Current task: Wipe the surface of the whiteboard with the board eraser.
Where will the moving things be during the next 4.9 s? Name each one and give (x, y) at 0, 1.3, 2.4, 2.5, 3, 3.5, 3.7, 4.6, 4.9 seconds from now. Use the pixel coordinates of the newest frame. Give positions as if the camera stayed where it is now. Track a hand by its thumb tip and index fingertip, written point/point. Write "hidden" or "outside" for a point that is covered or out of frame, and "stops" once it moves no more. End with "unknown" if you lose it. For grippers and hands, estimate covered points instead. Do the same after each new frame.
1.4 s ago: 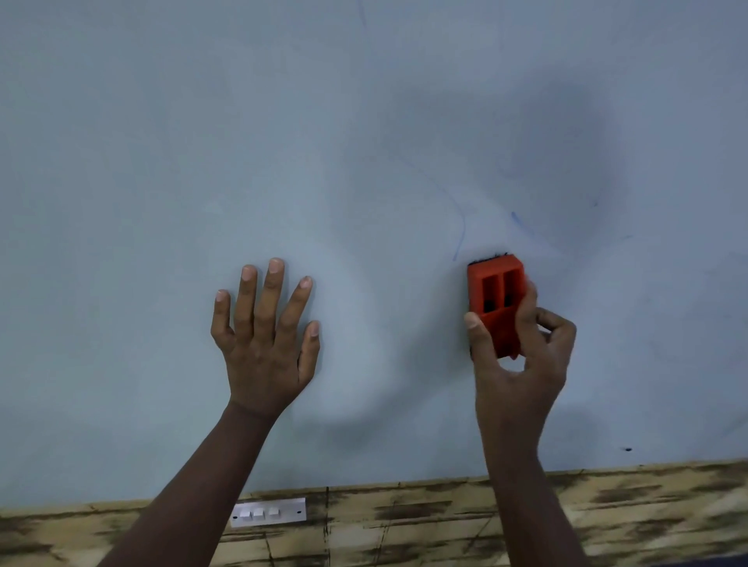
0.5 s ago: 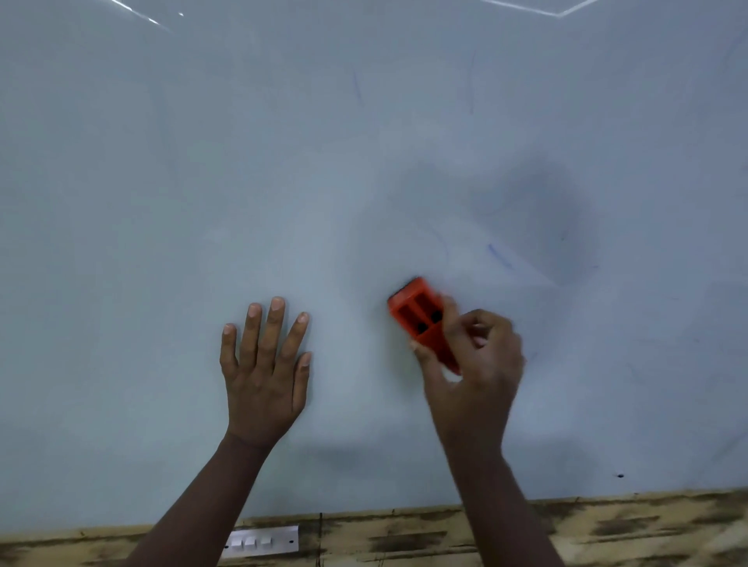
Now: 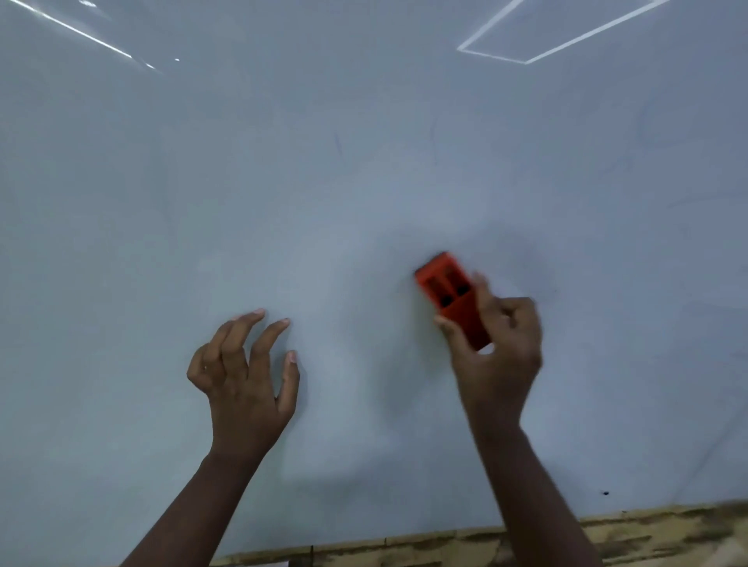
red board eraser: (455, 299) (386, 241) (409, 63) (353, 139) outside (393, 37) outside outside outside
left hand: (283, 345)/(271, 316) (269, 246)/(243, 186) (222, 119)/(162, 16) (223, 120)/(163, 18) (209, 36)/outside outside outside outside outside
right hand: (450, 314)/(493, 273) (383, 262)/(404, 206) (395, 106)/(418, 40) (359, 160)/(365, 99) outside (404, 77)/(381, 2) outside outside outside

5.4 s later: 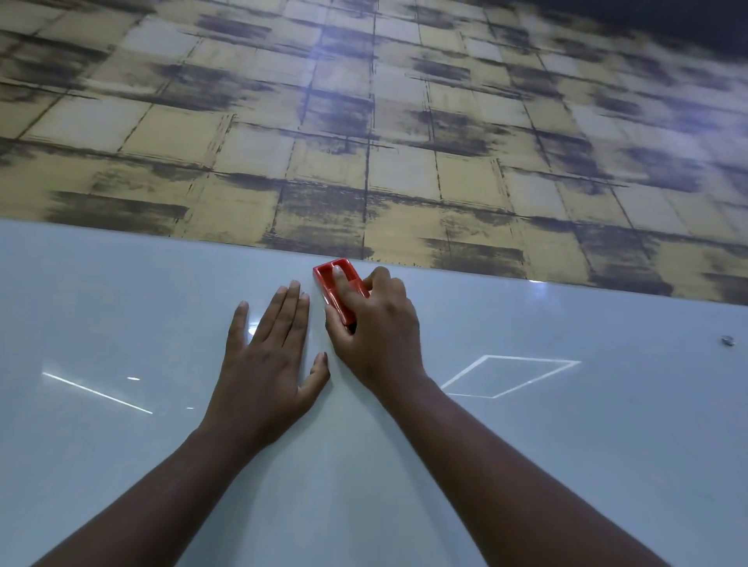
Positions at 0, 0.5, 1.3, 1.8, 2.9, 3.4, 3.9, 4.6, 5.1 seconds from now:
red board eraser: (342, 290) (566, 310) (627, 325) (548, 413) outside (703, 566) outside outside outside
left hand: (321, 349)/(299, 297) (349, 366)/(338, 310) (446, 389)/(434, 337) (450, 421)/(436, 363) outside/(440, 500) outside outside outside outside
right hand: (332, 312)/(346, 267) (558, 319)/(580, 293) (623, 331)/(641, 302) (544, 437)/(552, 386) outside outside/(697, 540) outside outside outside

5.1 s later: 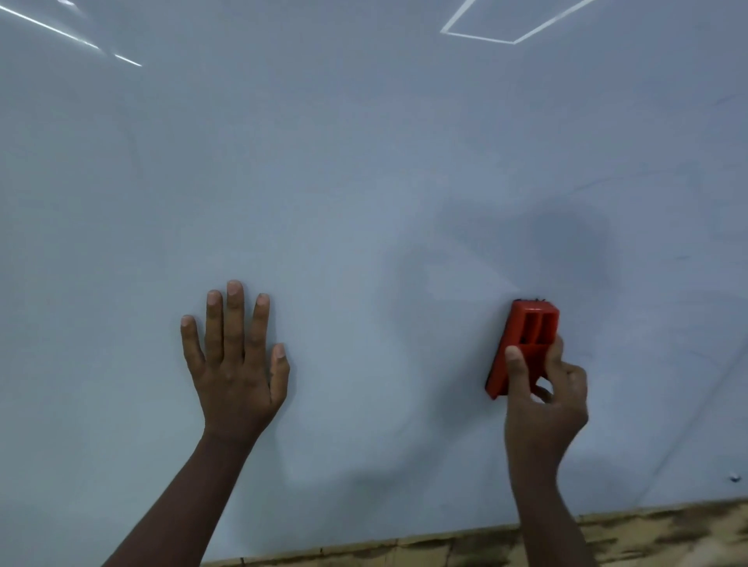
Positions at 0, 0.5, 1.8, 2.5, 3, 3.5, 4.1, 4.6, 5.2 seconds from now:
red board eraser: (524, 347) (369, 391) (407, 480) (328, 518) (421, 474) (475, 515) (351, 546) (264, 542) (443, 460)
left hand: (271, 340)/(249, 294) (279, 375)/(256, 333) (278, 438)/(258, 402) (224, 527)/(225, 479) (262, 504)/(263, 460) (306, 509)/(310, 468) outside/(196, 514) (189, 551)/(198, 511) (307, 464)/(313, 436)
right hand: (523, 352)/(558, 337) (366, 409)/(385, 370) (397, 483)/(411, 483) (317, 520)/(342, 516) (416, 472)/(438, 465) (484, 512)/(483, 516) (337, 550)/(358, 545) (262, 541)/(280, 537) (431, 468)/(459, 456)

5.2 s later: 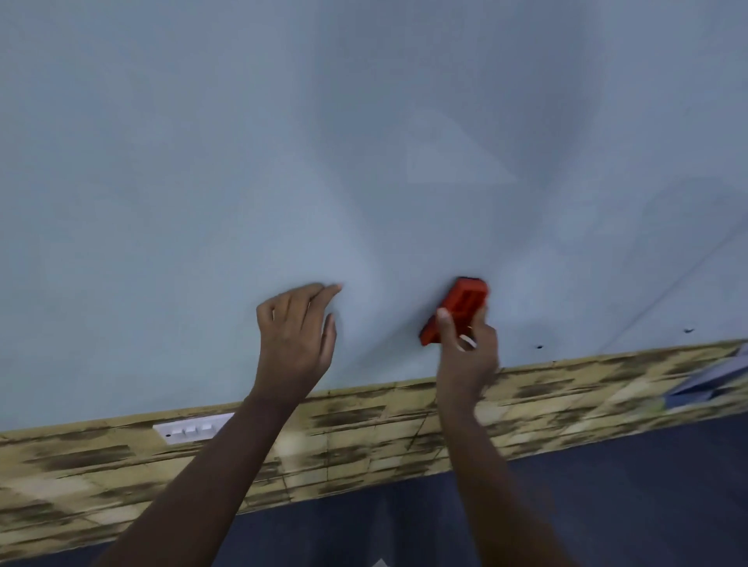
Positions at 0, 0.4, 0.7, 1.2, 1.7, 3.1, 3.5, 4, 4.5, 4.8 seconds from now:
red board eraser: (456, 309) (534, 326) (557, 314) (493, 321) (551, 263) (593, 192) (706, 140) (616, 104) (646, 44) outside
left hand: (323, 311)/(327, 285) (432, 235)/(428, 197) (432, 236)/(431, 189) (436, 241)/(438, 195) (438, 241)/(442, 197) (437, 233)/(434, 193) (461, 40)/outside (464, 49)/outside stops
right hand: (444, 315)/(471, 306) (525, 332)/(552, 317) (546, 319)/(567, 307) (485, 334)/(501, 301) (527, 287)/(550, 255) (597, 200)/(649, 153) (665, 158)/(720, 122) (601, 125)/(657, 60) (603, 86)/outside (649, 28)/outside

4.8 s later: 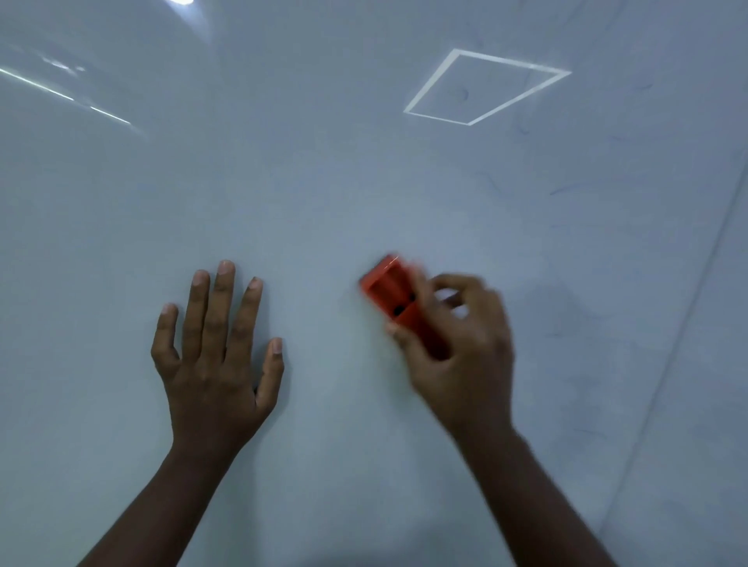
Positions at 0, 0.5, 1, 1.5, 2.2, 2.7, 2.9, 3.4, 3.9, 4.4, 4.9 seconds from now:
red board eraser: (404, 304) (439, 251) (478, 183) (406, 156) (509, 0) outside outside outside outside outside outside
left hand: (264, 335)/(238, 282) (266, 329)/(239, 279) (251, 108)/(212, 21) (240, 76)/outside (246, 19)/outside outside outside outside outside outside outside
right hand: (398, 325)/(419, 268) (422, 277)/(458, 219) (473, 202)/(505, 152) (386, 181)/(419, 118) (490, 7)/outside outside outside outside outside outside outside

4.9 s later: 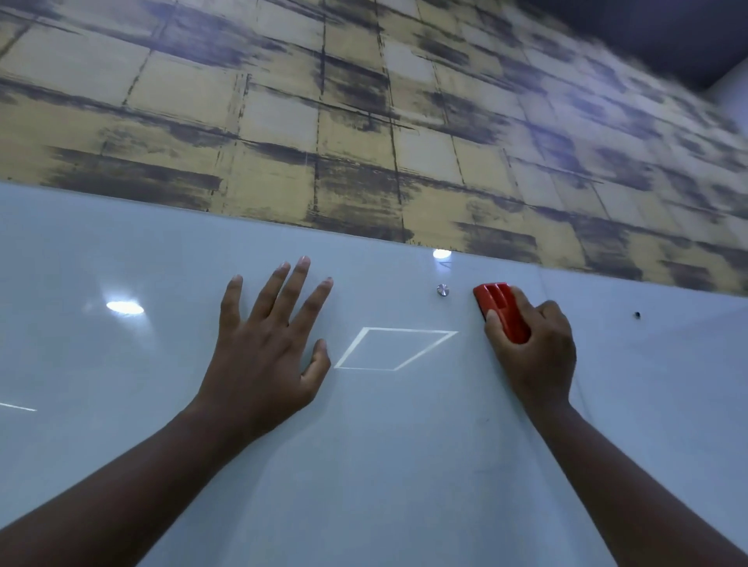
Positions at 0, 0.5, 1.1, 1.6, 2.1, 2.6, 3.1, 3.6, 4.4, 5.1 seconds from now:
red board eraser: (501, 311) (489, 262) (464, 269) (537, 293) (521, 344) (490, 383) (567, 407) (468, 506) (527, 546) outside
left hand: (323, 342)/(320, 279) (389, 330)/(378, 276) (393, 329)/(380, 276) (390, 327)/(377, 277) (384, 338)/(375, 288) (383, 353)/(373, 301) (387, 377)/(373, 321) (391, 393)/(371, 335) (399, 442)/(369, 381) (390, 536)/(363, 466)
right hand: (493, 314)/(516, 289) (490, 271)/(497, 239) (467, 276)/(469, 236) (529, 305)/(533, 268) (526, 353)/(522, 309) (486, 418)/(488, 362) (569, 420)/(584, 379) (473, 541)/(477, 479) outside/(529, 510) outside

